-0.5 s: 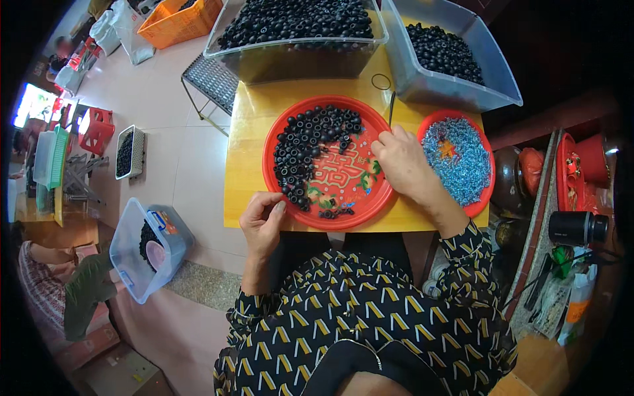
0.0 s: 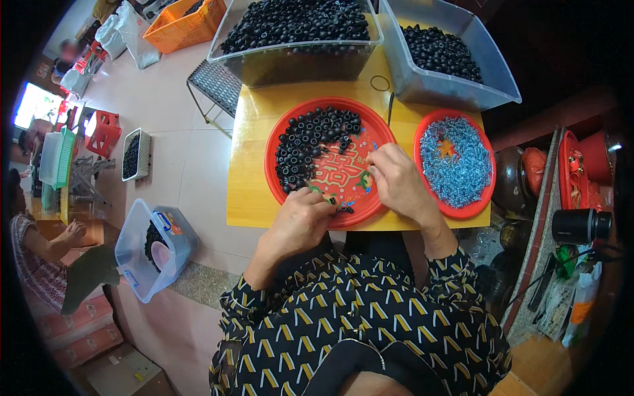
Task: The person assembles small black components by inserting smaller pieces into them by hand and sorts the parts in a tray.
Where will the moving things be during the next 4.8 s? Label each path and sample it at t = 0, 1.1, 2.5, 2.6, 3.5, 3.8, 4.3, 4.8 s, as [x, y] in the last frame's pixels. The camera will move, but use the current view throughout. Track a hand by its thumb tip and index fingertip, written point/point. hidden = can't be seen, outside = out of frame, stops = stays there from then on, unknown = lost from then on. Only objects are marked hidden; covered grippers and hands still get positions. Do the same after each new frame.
black ring-shaped plastic component: hidden hidden [310, 193] [310, 194] [324, 199] [325, 200] [321, 198] [318, 199]
left hand: [323, 218]/[332, 208] [332, 207]/[335, 202] [302, 197]/[304, 183] [301, 197]/[305, 182] [327, 209]/[321, 192] [328, 209]/[322, 194] [322, 208]/[317, 190] [320, 207]/[318, 188]
right hand: [378, 168]/[376, 162] [352, 140]/[352, 136] [354, 158]/[355, 151] [353, 158]/[354, 151] [332, 194]/[333, 188] [334, 199]/[335, 197] [354, 182]/[338, 180] [345, 204]/[328, 195]

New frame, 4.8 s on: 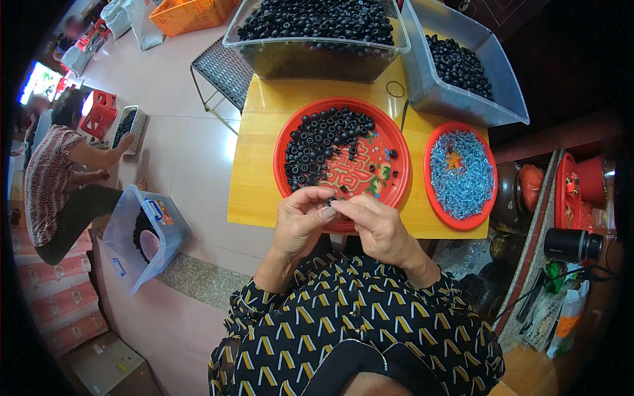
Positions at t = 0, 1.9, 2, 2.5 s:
black ring-shaped plastic component: [330, 202] [338, 208] [337, 208] [343, 214]
small black and blue insert: hidden [357, 200] [356, 201] [349, 212]
left hand: [330, 210]/[329, 191] [337, 216]/[337, 201] [337, 217]/[338, 202] [341, 223]/[343, 207]
right hand: [357, 210]/[341, 199] [365, 197]/[360, 194] [364, 199]/[360, 195] [356, 209]/[354, 208]

